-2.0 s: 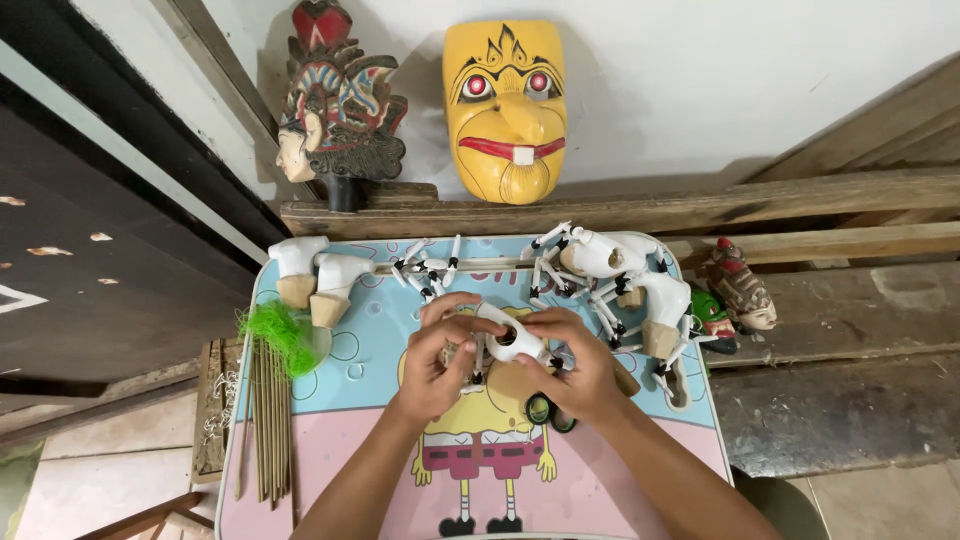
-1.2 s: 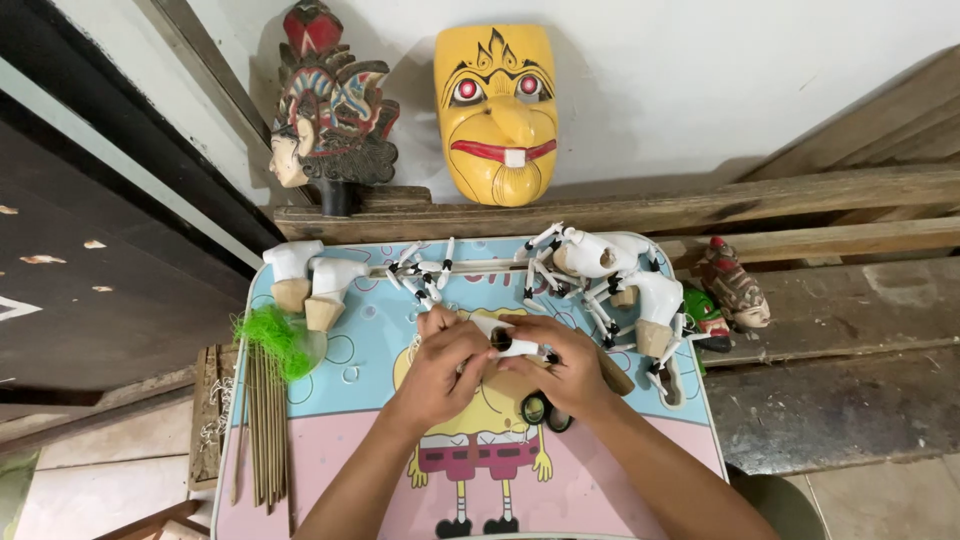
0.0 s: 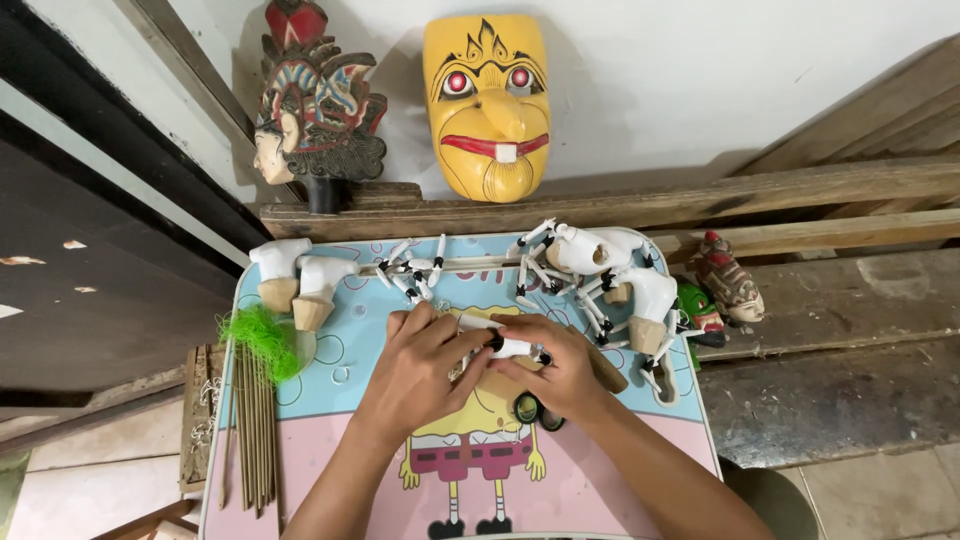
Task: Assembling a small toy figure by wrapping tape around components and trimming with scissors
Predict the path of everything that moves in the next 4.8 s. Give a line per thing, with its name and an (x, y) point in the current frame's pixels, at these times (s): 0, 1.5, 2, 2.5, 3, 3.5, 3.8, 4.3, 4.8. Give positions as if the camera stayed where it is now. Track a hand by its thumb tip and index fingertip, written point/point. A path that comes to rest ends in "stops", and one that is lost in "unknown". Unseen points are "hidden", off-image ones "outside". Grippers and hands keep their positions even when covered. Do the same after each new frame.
white toy animal body with jointed legs and strings: (499, 339) (499, 347) (497, 336) (504, 327) (494, 330) (485, 325) (484, 324) (476, 319) (475, 317)
left hand: (489, 347)/(486, 344) (487, 363)/(457, 387) (454, 338)/(417, 380) (462, 342)/(421, 361) (493, 357)/(432, 330) (490, 348)/(416, 332) (488, 346)/(414, 331) (477, 338)/(408, 328) (475, 335)/(406, 328)
right hand: (486, 362)/(496, 327) (489, 368)/(494, 340) (495, 362)/(505, 332) (503, 352)/(523, 313) (510, 370)/(520, 317) (523, 348)/(525, 325) (520, 339)/(527, 322) (534, 335)/(544, 326) (540, 335)/(543, 320)

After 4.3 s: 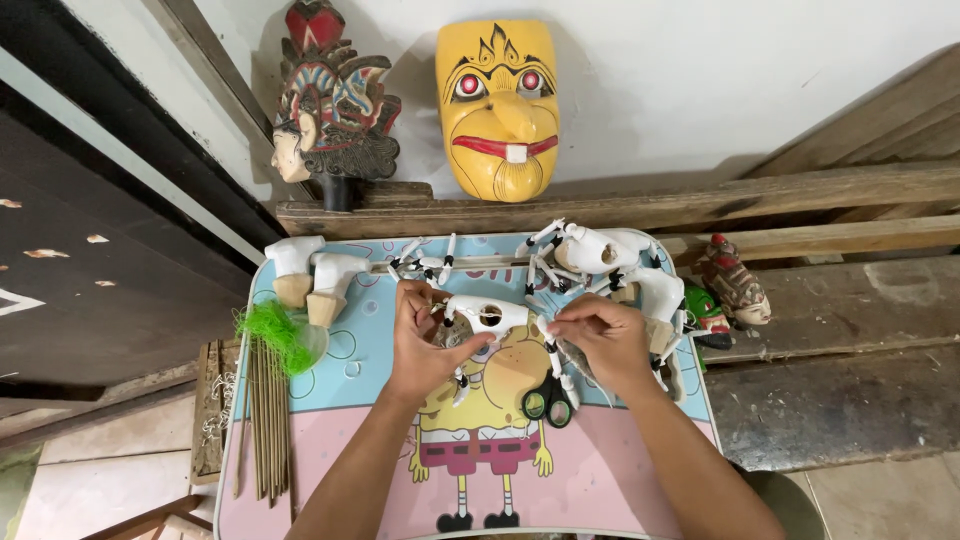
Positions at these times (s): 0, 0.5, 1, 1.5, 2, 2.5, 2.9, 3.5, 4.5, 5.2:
white toy animal body with jointed legs and strings: (489, 315) (488, 313) (482, 312) (480, 308) (479, 308) (476, 306) (480, 310) (488, 317) (500, 335) (499, 343)
left hand: (490, 334)/(422, 322) (487, 330)/(420, 323) (482, 332)/(414, 323) (485, 329)/(416, 323) (477, 326)/(411, 320) (477, 323)/(409, 320) (484, 330)/(416, 323) (491, 338)/(423, 328) (519, 361)/(465, 357) (498, 344)/(492, 314)
right hand: (545, 331)/(556, 323) (551, 332)/(554, 316) (559, 318)/(561, 307) (548, 338)/(559, 304) (556, 336)/(560, 287) (562, 335)/(555, 305) (555, 338)/(544, 328) (525, 339)/(533, 301) (519, 341)/(512, 340) (514, 337)/(515, 326)

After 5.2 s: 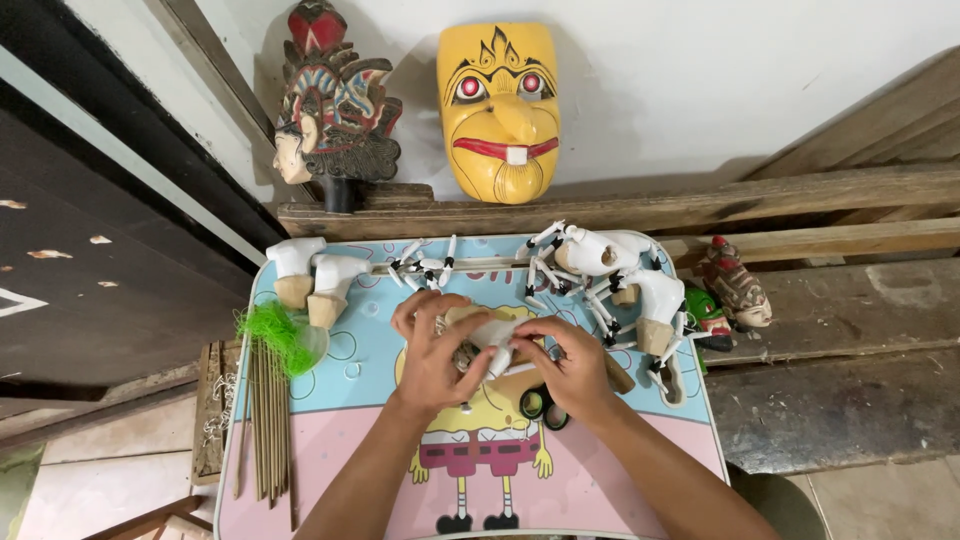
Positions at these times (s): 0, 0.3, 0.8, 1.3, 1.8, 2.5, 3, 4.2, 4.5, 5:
left hand: (498, 346)/(491, 317) (504, 344)/(499, 343) (501, 342)/(495, 341) (509, 341)/(507, 337) (510, 338)/(508, 331) (508, 341)/(503, 340) (506, 339)/(502, 336) (513, 388)/(517, 316) (505, 367)/(512, 308) (500, 368)/(509, 307)
right hand: (513, 339)/(514, 328) (510, 343)/(513, 334) (504, 345)/(504, 334) (515, 337)/(524, 332) (515, 335)/(512, 327) (572, 318)/(571, 323) (563, 314)/(555, 311) (518, 340)/(514, 339) (515, 350)/(507, 354) (515, 363)/(501, 368)

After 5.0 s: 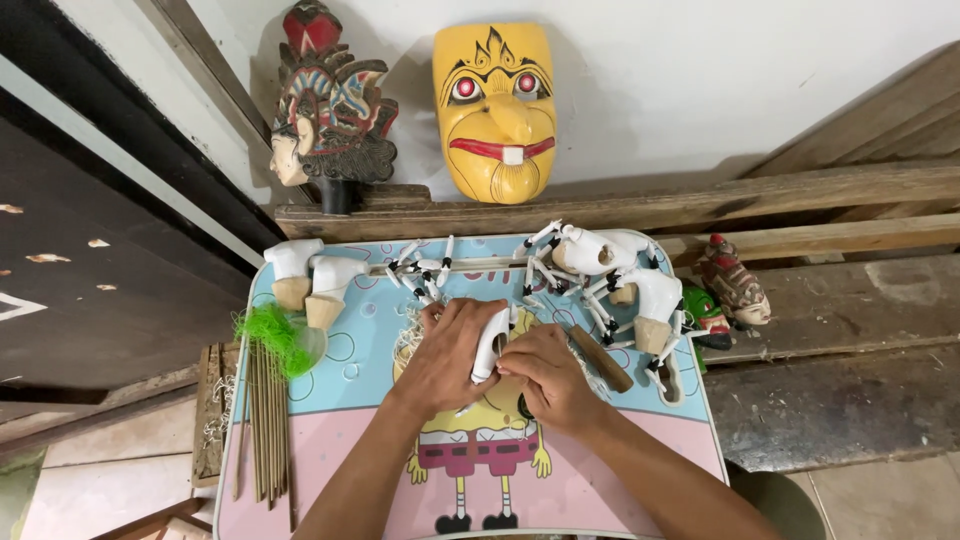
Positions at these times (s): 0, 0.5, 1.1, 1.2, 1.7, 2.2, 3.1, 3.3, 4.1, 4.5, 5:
white toy animal body with jointed legs and strings: (490, 343) (490, 342) (498, 331) (499, 331) (496, 334) (500, 337) (509, 355) stops
left hand: (496, 368)/(504, 307) (502, 365)/(509, 304) (507, 356)/(510, 353) (504, 362)/(506, 355) (502, 343)/(504, 347) (505, 347)/(501, 350) (509, 345)/(510, 349) (508, 345)/(513, 347) (511, 348)/(504, 350) (514, 345)/(508, 347) (510, 339)/(510, 339)
right hand: (511, 362)/(497, 368) (516, 358)/(503, 362) (528, 347)/(529, 338) (516, 351)/(512, 348) (508, 358)/(504, 357) (511, 354)/(510, 354) (517, 343)/(525, 336) (515, 343)/(521, 341) (521, 346)/(517, 340) stops

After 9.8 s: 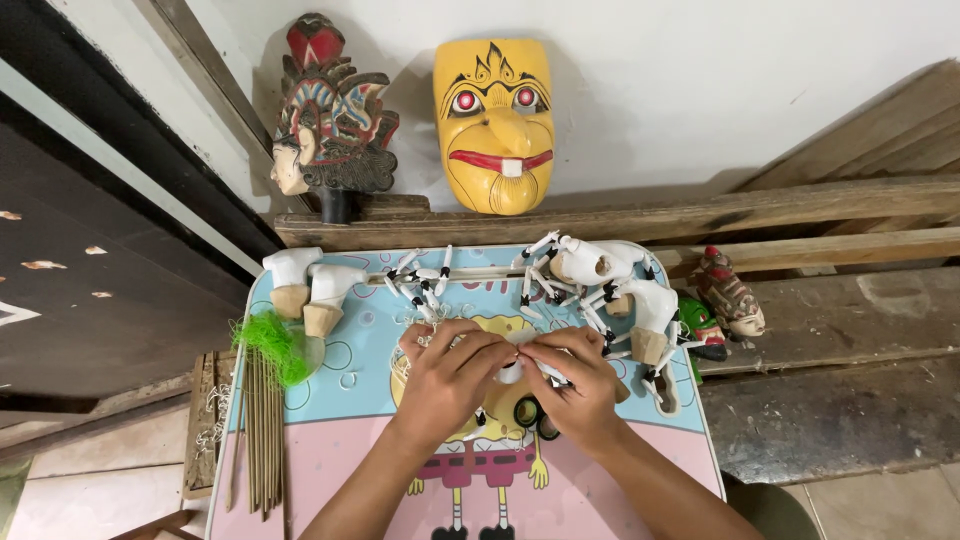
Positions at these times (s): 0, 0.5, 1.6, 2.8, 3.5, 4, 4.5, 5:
left hand: (509, 353)/(510, 356) (511, 356)/(502, 360) (510, 352)/(509, 349) (522, 359)/(517, 362) (516, 354)/(514, 353) (517, 352)/(512, 351) (514, 352)/(509, 351) (514, 354)/(516, 337)

